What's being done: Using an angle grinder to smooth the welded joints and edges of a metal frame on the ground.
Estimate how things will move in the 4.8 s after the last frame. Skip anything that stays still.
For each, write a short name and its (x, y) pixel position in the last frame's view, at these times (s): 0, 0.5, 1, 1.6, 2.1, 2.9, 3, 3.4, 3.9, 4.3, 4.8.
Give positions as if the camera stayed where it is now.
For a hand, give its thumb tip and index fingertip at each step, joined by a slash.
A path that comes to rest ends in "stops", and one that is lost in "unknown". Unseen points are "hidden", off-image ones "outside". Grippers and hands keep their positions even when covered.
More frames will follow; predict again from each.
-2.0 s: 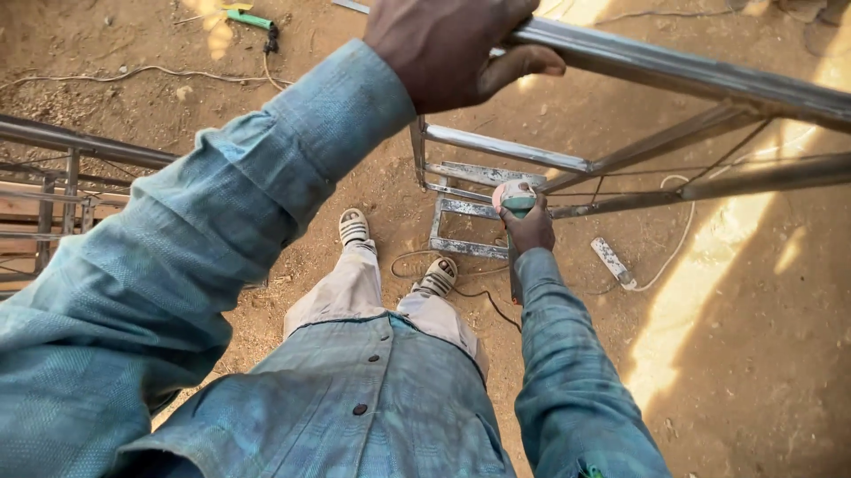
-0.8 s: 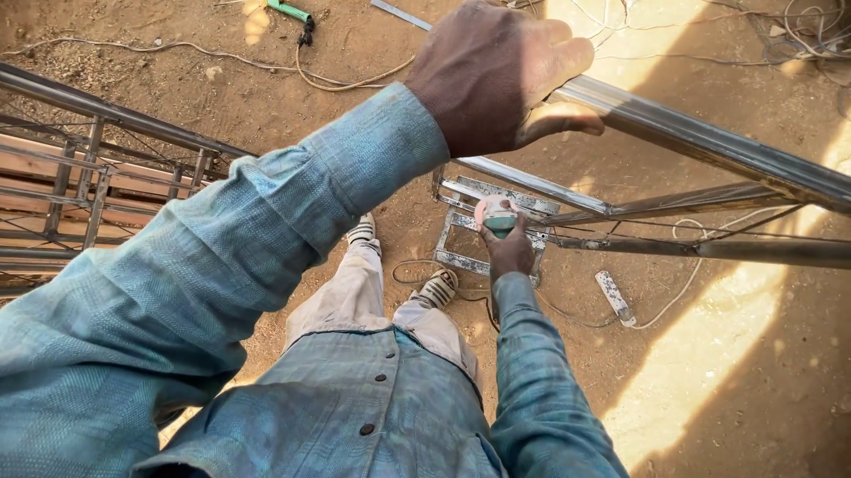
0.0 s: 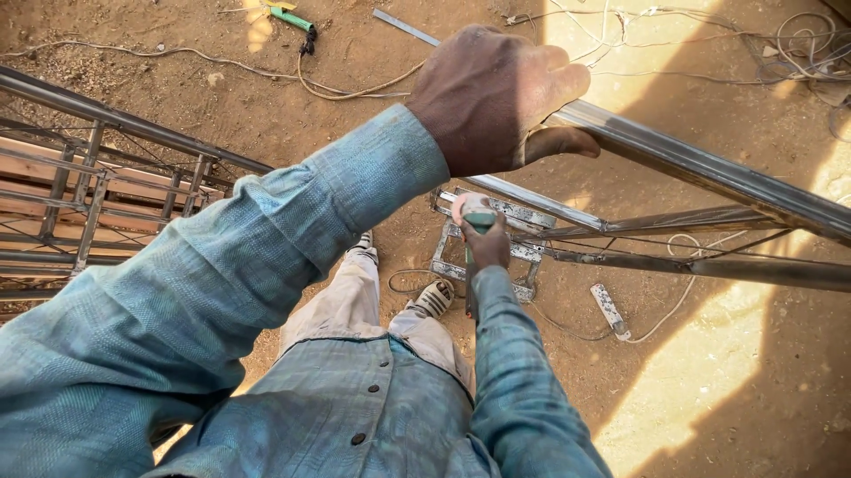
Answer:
green angle grinder: (476, 236) (495, 267) (491, 272) (476, 267) (469, 266) (453, 261) (452, 260) (456, 255) (441, 260) (439, 265) (447, 260)
welded steel tube frame: (632, 206) (639, 214) (644, 217) (647, 234) (670, 243) (682, 228) (683, 228) (667, 225) (661, 219) (659, 221) (668, 217)
left hand: (604, 153)/(565, 98) (601, 156)/(552, 101) (595, 151)/(547, 99) (595, 171)/(542, 122) (608, 179)/(541, 126) (603, 159)/(536, 115) (603, 159)/(535, 115) (596, 151)/(538, 109) (600, 149)/(540, 108) (596, 147)/(540, 109) (601, 151)/(533, 105)
right hand: (464, 226)/(486, 216) (499, 235)/(517, 237) (501, 240)/(517, 243) (478, 236)/(490, 232) (481, 239)/(470, 225) (466, 235)/(458, 226) (466, 234)/(462, 225) (473, 231)/(462, 219) (468, 230)/(436, 231) (461, 242)/(442, 236) (475, 228)/(436, 236)

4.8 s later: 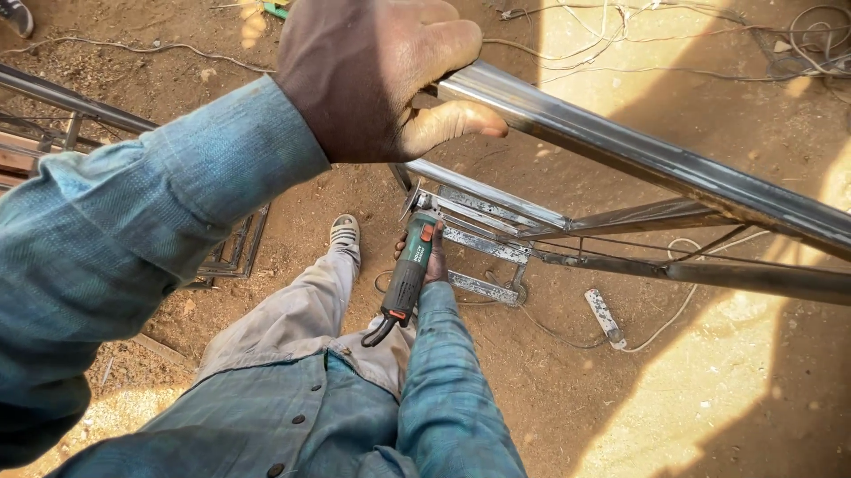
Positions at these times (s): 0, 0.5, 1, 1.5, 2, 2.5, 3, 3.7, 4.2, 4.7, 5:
green angle grinder: (414, 258) (450, 292) (481, 362) (469, 390) (521, 342) (493, 300) (495, 284) (481, 263) (492, 241) (476, 242) (505, 230)
welded steel tube frame: (592, 206) (595, 217) (553, 222) (542, 240) (541, 243) (528, 233) (520, 229) (516, 206) (525, 171) (554, 162) (548, 154)
left hand: (513, 126)/(436, 73) (515, 111)/(443, 65) (537, 139)/(518, 103) (706, 239)/(657, 203) (578, 145)/(514, 130) (576, 117)/(499, 115) (577, 119)/(505, 132) (554, 124)/(508, 117) (546, 121)/(507, 112) (579, 79)/(536, 73) (562, 75)/(525, 65)
right hand: (442, 225)/(404, 232) (476, 265)/(445, 263) (508, 344)/(513, 322) (495, 369)/(508, 348) (562, 339)/(599, 319) (543, 291)/(562, 293) (552, 279)/(566, 285) (546, 260)/(560, 269) (568, 248)/(588, 256) (532, 239)/(531, 251) (569, 230)/(583, 245)

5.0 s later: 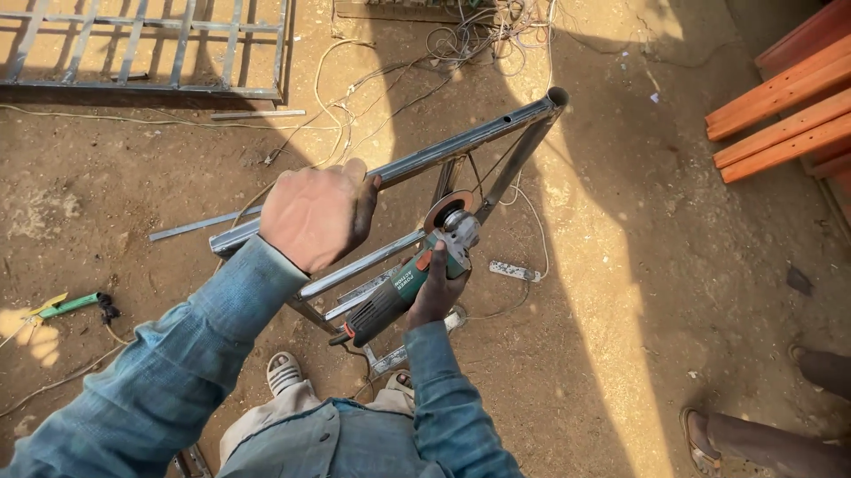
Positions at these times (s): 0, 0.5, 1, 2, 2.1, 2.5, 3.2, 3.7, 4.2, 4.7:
green angle grinder: (412, 275) (407, 292) (415, 309) (370, 330) (358, 331) (335, 330) (346, 314) (390, 288) (472, 236) (470, 237)
welded steel tube frame: (399, 219) (400, 219) (398, 224) (367, 244) (355, 243) (359, 235) (367, 233) (364, 235) (376, 236) (370, 243)
left hand: (372, 185)/(348, 193) (378, 182)/(350, 193) (376, 173)/(354, 185) (223, 229)/(246, 214) (219, 228)/(237, 211) (236, 234)/(242, 231) (235, 237)/(242, 234) (235, 238)/(244, 237) (238, 241)/(246, 242) (244, 252)/(249, 255)
right hand: (442, 242)/(456, 242) (436, 252)/(440, 259) (443, 267)/(451, 270) (371, 302)/(403, 272) (364, 304)/(398, 274) (335, 306)/(382, 273) (350, 289)/(390, 258) (411, 250)/(426, 228) (501, 189)/(499, 188) (487, 189)/(505, 185)

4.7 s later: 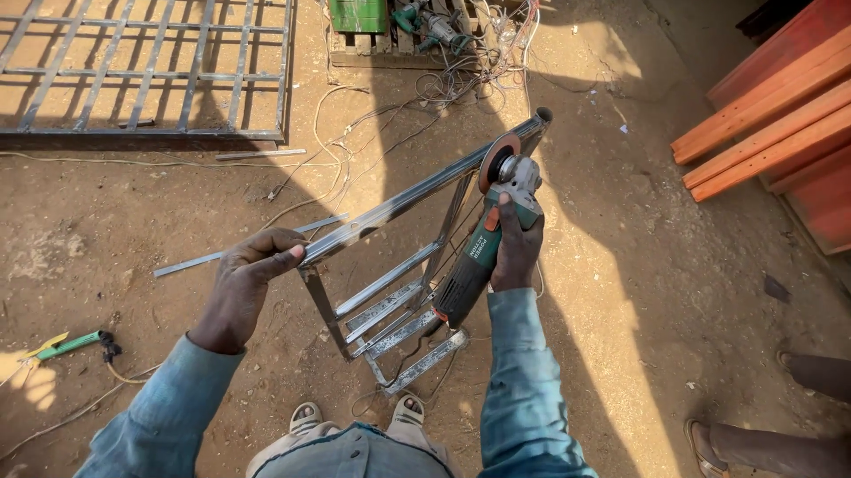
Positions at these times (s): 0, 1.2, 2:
green angle grinder: (487, 239) (318, 358) (293, 353)
welded steel tube frame: (408, 242) (375, 231) (351, 232)
left hand: (303, 251)/(306, 255) (290, 235)/(291, 240) (282, 225)/(282, 237)
right hand: (501, 195)/(513, 195) (295, 347)/(354, 321) (268, 343)/(330, 320)

